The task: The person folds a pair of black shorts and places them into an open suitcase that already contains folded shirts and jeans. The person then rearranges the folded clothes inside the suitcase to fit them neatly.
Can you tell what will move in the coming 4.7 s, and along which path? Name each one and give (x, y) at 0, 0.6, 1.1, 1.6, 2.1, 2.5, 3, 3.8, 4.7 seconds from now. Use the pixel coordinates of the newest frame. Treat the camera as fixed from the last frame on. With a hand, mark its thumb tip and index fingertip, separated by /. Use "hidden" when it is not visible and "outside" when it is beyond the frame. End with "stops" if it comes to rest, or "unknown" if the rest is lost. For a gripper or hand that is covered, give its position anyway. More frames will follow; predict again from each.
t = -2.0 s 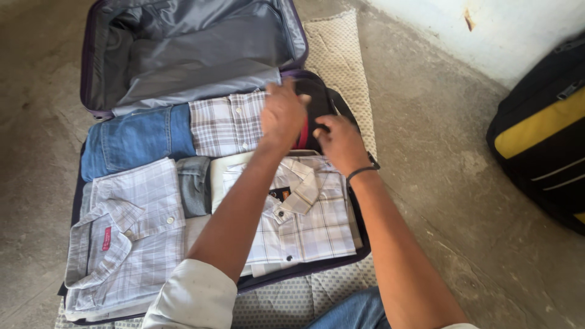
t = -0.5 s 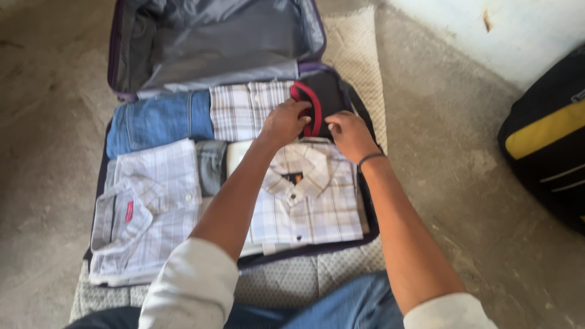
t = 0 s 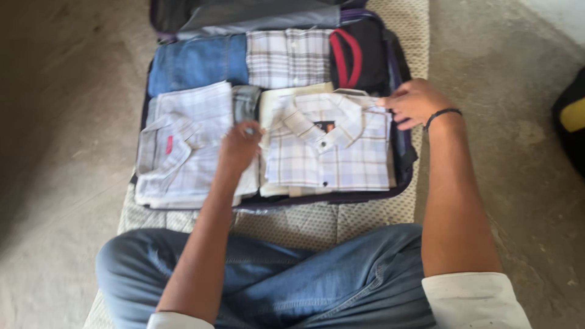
white shirt with thin brown checks: (327, 143) (327, 145) (333, 133) (304, 89) outside (304, 53) (309, 53) (313, 51) (270, 61)
left hand: (260, 132)/(260, 128) (289, 144)/(284, 148) (299, 124)/(305, 119) (279, 80)/(291, 74) outside (268, 66)/(258, 54) (275, 65)/(261, 53) (290, 68)/(292, 66) (240, 43)/(251, 24)
right hand: (380, 102)/(390, 106) (384, 107)/(396, 114) (391, 91)/(397, 105) (351, 97)/(347, 135) (391, 14)/outside (354, 60)/(361, 42) (358, 56)/(363, 48) (363, 58)/(374, 47) (306, 81)/(303, 83)

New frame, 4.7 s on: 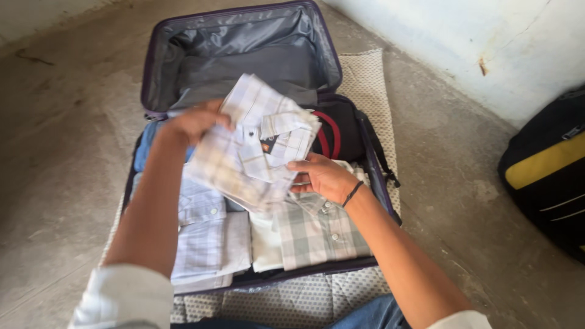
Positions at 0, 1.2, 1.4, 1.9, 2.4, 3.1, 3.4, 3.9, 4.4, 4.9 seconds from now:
white shirt with thin brown checks: (256, 142) (300, 131) (299, 129) (299, 134) stops
left hand: (229, 128)/(239, 110) (260, 149)/(246, 136) (260, 147)/(243, 133) (277, 136)/(258, 125) (298, 130)/(286, 113) (297, 129)/(284, 111) (296, 144)/(286, 121) (156, 298)/(135, 269) (134, 306)/(115, 279) outside/(25, 320)
right hand: (295, 165)/(290, 165) (310, 151)/(298, 157) (310, 151)/(298, 158) (329, 126)/(337, 126) (304, 129)/(305, 113) (312, 128)/(311, 112) (321, 148)/(323, 123) (311, 213)/(316, 184) (279, 259)/(278, 226) (230, 254)/(226, 221)

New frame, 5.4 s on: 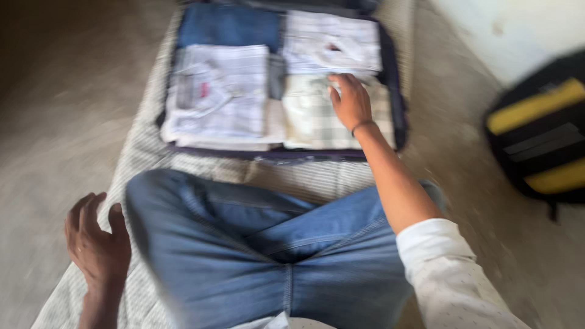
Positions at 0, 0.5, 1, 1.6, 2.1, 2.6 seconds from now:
green and beige checked shirt: (347, 114) (360, 113) (365, 106) (397, 59) (388, 60) (328, 106)
left hand: (115, 204)/(105, 195) (332, 125)/(320, 103) (346, 95)/(340, 102) (375, 36)/(376, 40) (356, 60)/(353, 46) (293, 111)/(287, 97)
right hand: (333, 91)/(336, 78) (387, 109)/(396, 108) (391, 115)/(398, 114) (434, 70)/(424, 74) (431, 72)/(421, 63) (362, 111)/(359, 107)

